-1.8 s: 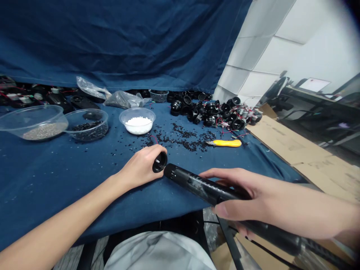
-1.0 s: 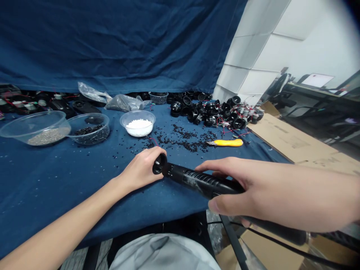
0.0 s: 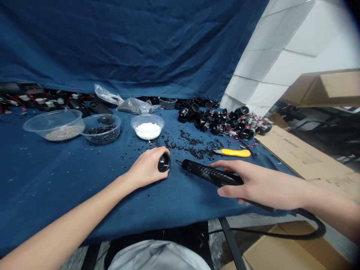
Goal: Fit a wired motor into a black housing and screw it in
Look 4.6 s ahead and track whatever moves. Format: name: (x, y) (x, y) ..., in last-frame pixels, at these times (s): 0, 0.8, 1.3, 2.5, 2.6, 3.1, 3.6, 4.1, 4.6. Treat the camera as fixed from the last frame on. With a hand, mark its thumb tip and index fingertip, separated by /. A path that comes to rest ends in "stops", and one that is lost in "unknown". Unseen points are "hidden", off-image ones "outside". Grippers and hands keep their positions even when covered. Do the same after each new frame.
black round housing with wired motor: (164, 162) (165, 165) (165, 165) (166, 169) (166, 169) (166, 168) (162, 165) stops
black electric screwdriver: (225, 179) (225, 180) (225, 184) (239, 193) (240, 193) (243, 195) stops
left hand: (166, 168)/(170, 159) (167, 171)/(170, 160) (168, 172)/(171, 160) (177, 187)/(180, 162) (178, 188)/(181, 164) (178, 186)/(180, 166) (174, 177)/(180, 164) (173, 176)/(181, 164) (172, 173)/(180, 162)
right hand: (217, 192)/(211, 166) (216, 191)/(211, 166) (220, 194)/(213, 170) (238, 208)/(223, 174) (238, 208)/(224, 174) (246, 212)/(228, 174) (248, 214)/(229, 176) stops

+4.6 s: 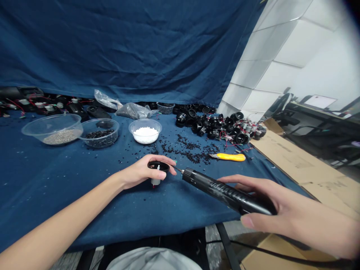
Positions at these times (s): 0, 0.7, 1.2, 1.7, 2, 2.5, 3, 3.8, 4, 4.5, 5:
right hand: (241, 218)/(224, 180) (241, 216)/(224, 178) (240, 215)/(224, 178) (236, 217)/(221, 182) (233, 216)/(220, 180) (234, 215)/(219, 180) (233, 216)/(218, 181) (232, 219)/(217, 183) stops

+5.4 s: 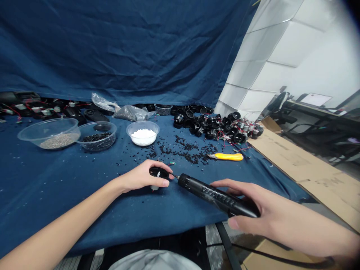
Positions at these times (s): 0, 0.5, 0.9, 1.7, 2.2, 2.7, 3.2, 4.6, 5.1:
black round housing with wired motor: (159, 173) (159, 173) (159, 174) (162, 178) (160, 175) (160, 178) (162, 182) (160, 174) (161, 178)
left hand: (171, 184)/(174, 174) (171, 184)/(174, 175) (171, 186)/(175, 175) (172, 196)/(177, 169) (172, 191)/(175, 166) (170, 197)/(175, 168) (171, 200)/(177, 170) (170, 189)/(174, 164) (170, 193)/(176, 167)
right hand: (229, 221)/(216, 184) (228, 220)/(216, 184) (228, 222)/(215, 185) (233, 225)/(219, 185) (236, 223)/(222, 185) (232, 222)/(217, 188) (229, 222)/(215, 189) (228, 221)/(215, 189) (231, 222)/(217, 189)

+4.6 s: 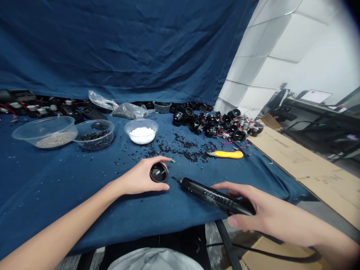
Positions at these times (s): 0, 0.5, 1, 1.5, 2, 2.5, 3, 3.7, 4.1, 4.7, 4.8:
black round housing with wired motor: (159, 173) (160, 176) (162, 178) (162, 178) (162, 179) stops
left hand: (169, 188)/(173, 162) (169, 192)/(175, 166) (171, 194)/(175, 165) (171, 195)/(176, 165) (171, 194)/(176, 166) (171, 196)/(177, 168) stops

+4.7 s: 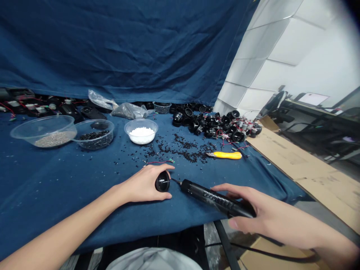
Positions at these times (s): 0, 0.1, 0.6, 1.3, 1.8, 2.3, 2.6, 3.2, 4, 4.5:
black electric screwdriver: (227, 205) (227, 205) (226, 206) (226, 205) (226, 206) (226, 206) (226, 206) (226, 206) (226, 206) (234, 209)
left hand: (171, 196)/(177, 170) (171, 197)/(176, 170) (171, 197)/(177, 170) (170, 197)/(176, 170) (170, 197)/(176, 170) (170, 196)/(176, 169) (170, 196)/(176, 170) (170, 197)/(176, 170) (170, 192)/(176, 167) (169, 189)/(175, 165)
right hand: (228, 222)/(214, 188) (228, 221)/(214, 189) (227, 222)/(214, 189) (229, 223)/(214, 190) (228, 223)/(214, 189) (228, 222)/(213, 189) (228, 223)/(214, 190) (227, 223)/(213, 190) (227, 222)/(214, 189) (237, 225)/(221, 190)

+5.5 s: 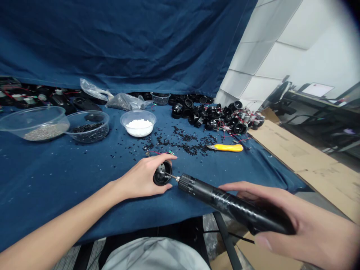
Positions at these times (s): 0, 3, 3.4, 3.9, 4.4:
black round housing with wired motor: (163, 173) (160, 172) (159, 176) (152, 167) (137, 145)
black electric screwdriver: (242, 211) (232, 182) (192, 162) (176, 143) (169, 144)
left hand: (169, 185)/(178, 160) (167, 183)/(172, 162) (175, 197)/(158, 177) (169, 177)/(152, 169) (152, 149)/(138, 147)
right hand: (250, 237)/(227, 188) (237, 197)/(224, 166) (188, 172)/(188, 155) (167, 145)/(166, 142) (165, 144)/(164, 140)

